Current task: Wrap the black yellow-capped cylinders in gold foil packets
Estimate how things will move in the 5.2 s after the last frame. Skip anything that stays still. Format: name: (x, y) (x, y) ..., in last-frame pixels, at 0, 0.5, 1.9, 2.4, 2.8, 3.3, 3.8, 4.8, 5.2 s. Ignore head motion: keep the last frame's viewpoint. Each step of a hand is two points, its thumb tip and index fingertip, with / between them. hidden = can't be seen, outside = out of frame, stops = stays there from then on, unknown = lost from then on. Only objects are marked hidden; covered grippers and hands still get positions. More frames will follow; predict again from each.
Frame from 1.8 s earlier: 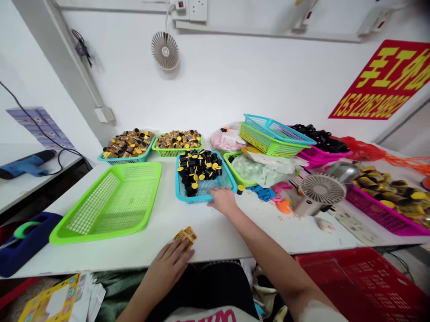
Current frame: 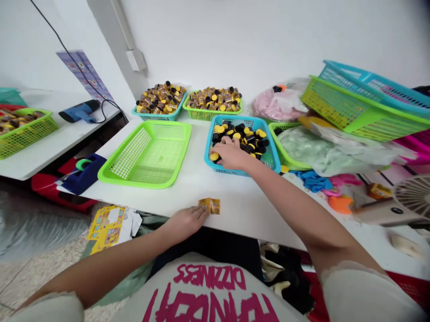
black yellow-capped cylinder: (216, 157) (239, 172) (241, 179) (233, 181) (234, 185) (228, 176) (227, 180) (162, 179) (167, 178)
gold foil packet: hidden (211, 200) (228, 182) (225, 180) (225, 184) (225, 178) (224, 181) (162, 180) (167, 178)
left hand: (198, 218)/(209, 214) (203, 206)/(209, 207) (229, 178)/(232, 182) (232, 188)/(232, 168) (232, 191)/(229, 170) (232, 185)/(222, 160) (234, 189)/(224, 166) (171, 178)/(171, 177) (194, 199)/(199, 181)
right hand: (218, 161)/(211, 155) (237, 175)/(240, 166) (245, 181)/(242, 174) (236, 188)/(234, 174) (238, 192)/(234, 177) (227, 192)/(230, 173) (227, 188)/(227, 177) (233, 159)/(238, 154) (239, 166)/(245, 158)

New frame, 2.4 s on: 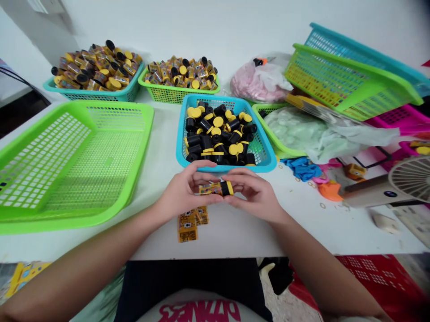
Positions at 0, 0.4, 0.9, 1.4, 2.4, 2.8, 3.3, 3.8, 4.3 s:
black yellow-capped cylinder: (222, 189) (225, 196) (214, 183) (213, 190) (105, 199) (116, 194) stops
black yellow-capped cylinder: hidden hidden hidden hidden (229, 150) (238, 158) (238, 161) (243, 168) (235, 177)
gold foil packet: (210, 189) (212, 197) (211, 187) (210, 193) (105, 201) (116, 194) stops
gold foil packet: (187, 229) (187, 229) (187, 229) (187, 229) (187, 229) (187, 229) (191, 240) (219, 187) (216, 187)
left hand: (222, 201)/(218, 168) (224, 207)/(214, 172) (222, 198)/(202, 158) (227, 205)/(207, 168) (122, 194)/(123, 193) (162, 232)/(169, 199) (184, 254)/(195, 241) (218, 189)/(213, 198) (214, 189)/(216, 197)
right hand: (227, 198)/(224, 179) (231, 205)/(224, 186) (214, 207)/(218, 180) (215, 200)/(215, 188) (218, 154)/(223, 146) (228, 164)/(235, 153) (228, 167)/(236, 155) (253, 164)/(245, 156) (244, 173)/(237, 164)

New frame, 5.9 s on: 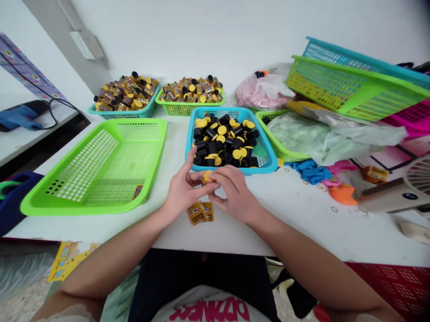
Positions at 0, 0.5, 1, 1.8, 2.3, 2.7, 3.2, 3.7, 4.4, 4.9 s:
black yellow-capped cylinder: (208, 178) (207, 185) (110, 181) (128, 194) stops
black yellow-capped cylinder: hidden hidden (207, 152) (241, 155) (233, 162) (235, 161) (241, 168) (221, 182) (210, 179) (210, 179)
gold foil packet: (207, 182) (206, 188) (111, 183) (128, 194) stops
gold foil packet: (196, 213) (196, 213) (196, 213) (195, 219) (194, 223) (198, 210) (221, 184) (208, 186) stops
left hand: (218, 187)/(191, 148) (217, 193)/(207, 159) (127, 179)/(119, 178) (191, 227)/(194, 203) (183, 242)/(197, 229) (197, 210)/(201, 214) (219, 184)/(216, 159) (216, 193)/(206, 158) (220, 188)/(195, 151) (217, 189)/(205, 165)
right hand: (213, 189)/(205, 176) (208, 198)/(202, 186) (205, 156)/(206, 144) (244, 162)/(244, 148) (238, 169)/(235, 156) (238, 170)/(237, 154) (248, 169)/(241, 158) (227, 191)/(219, 175) (211, 193)/(207, 172) (217, 191)/(219, 167)

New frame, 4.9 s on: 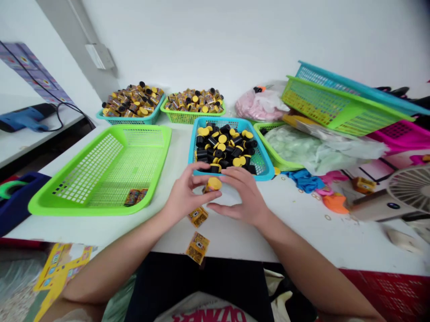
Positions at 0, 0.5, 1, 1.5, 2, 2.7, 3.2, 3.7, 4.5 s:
black yellow-capped cylinder: (213, 185) (105, 189) (122, 198) stops
black yellow-capped cylinder: hidden (237, 163) (247, 157) (249, 157) (237, 167) (223, 180) (217, 190) (218, 198) (207, 187)
gold foil packet: (210, 189) (105, 191) (122, 198) stops
gold foil packet: (198, 248) (198, 248) (198, 248) (207, 247) (218, 194) (214, 189) (210, 194) (211, 201) (206, 191)
left hand: (219, 195)/(209, 172) (119, 187)/(114, 187) (131, 183)/(131, 171) (200, 261)/(210, 254) (223, 193)/(218, 173) (213, 189)/(200, 156) (220, 203)/(204, 158) (218, 210)/(208, 164) (218, 196)/(192, 158)
right hand: (219, 196)/(222, 174) (234, 165)/(233, 159) (246, 162)/(248, 151) (248, 164)/(250, 150) (237, 175)/(238, 162) (228, 179)/(226, 171) (219, 198)/(213, 184) (223, 207)/(222, 197) (210, 200)/(202, 187)

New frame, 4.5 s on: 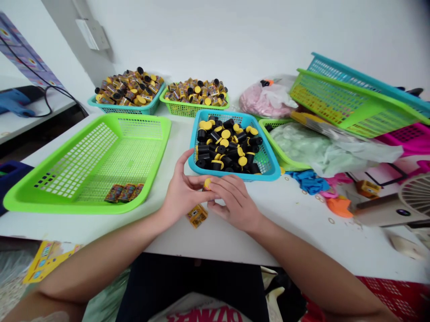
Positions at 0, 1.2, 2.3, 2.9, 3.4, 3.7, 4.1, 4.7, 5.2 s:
black yellow-capped cylinder: (209, 185) (101, 191) stops
black yellow-capped cylinder: hidden (255, 150) (246, 162) (237, 177) (229, 188) (225, 191) (217, 193) (215, 189) (211, 194)
gold foil packet: (208, 189) (100, 191) stops
gold foil packet: (197, 216) (197, 216) (215, 191) (220, 196) (217, 192) (213, 193) (211, 195) (212, 192) (209, 197)
left hand: (221, 195)/(193, 152) (110, 174)/(111, 169) (221, 197)/(222, 190) (217, 193)/(210, 163) (215, 190)/(200, 155) (221, 200)/(202, 153) (221, 204)/(211, 162) (220, 201)/(200, 151) (219, 210)/(210, 161)
right hand: (211, 198)/(204, 185) (253, 156)/(259, 146) (248, 170)/(251, 155) (245, 173)/(237, 170) (233, 185)/(229, 182) (230, 200)/(226, 184) (219, 200)/(218, 188) (215, 202)/(214, 186) (210, 211)/(210, 197)

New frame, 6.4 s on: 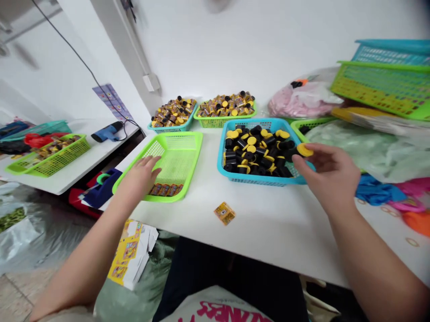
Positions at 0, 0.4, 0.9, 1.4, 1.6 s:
black yellow-capped cylinder: (301, 150) (308, 150) (276, 167) (260, 184) (260, 182)
gold foil packet: (224, 213) (228, 228) (249, 191) (250, 194) (246, 188)
left hand: (163, 174)/(165, 166) (228, 257)/(230, 236) (253, 197)/(244, 193) (244, 194)/(241, 174) (241, 189)/(235, 171)
right hand: (291, 158)/(303, 147) (299, 156)/(311, 139) (274, 174)/(278, 161) (262, 184)/(261, 175) (264, 185)/(263, 175)

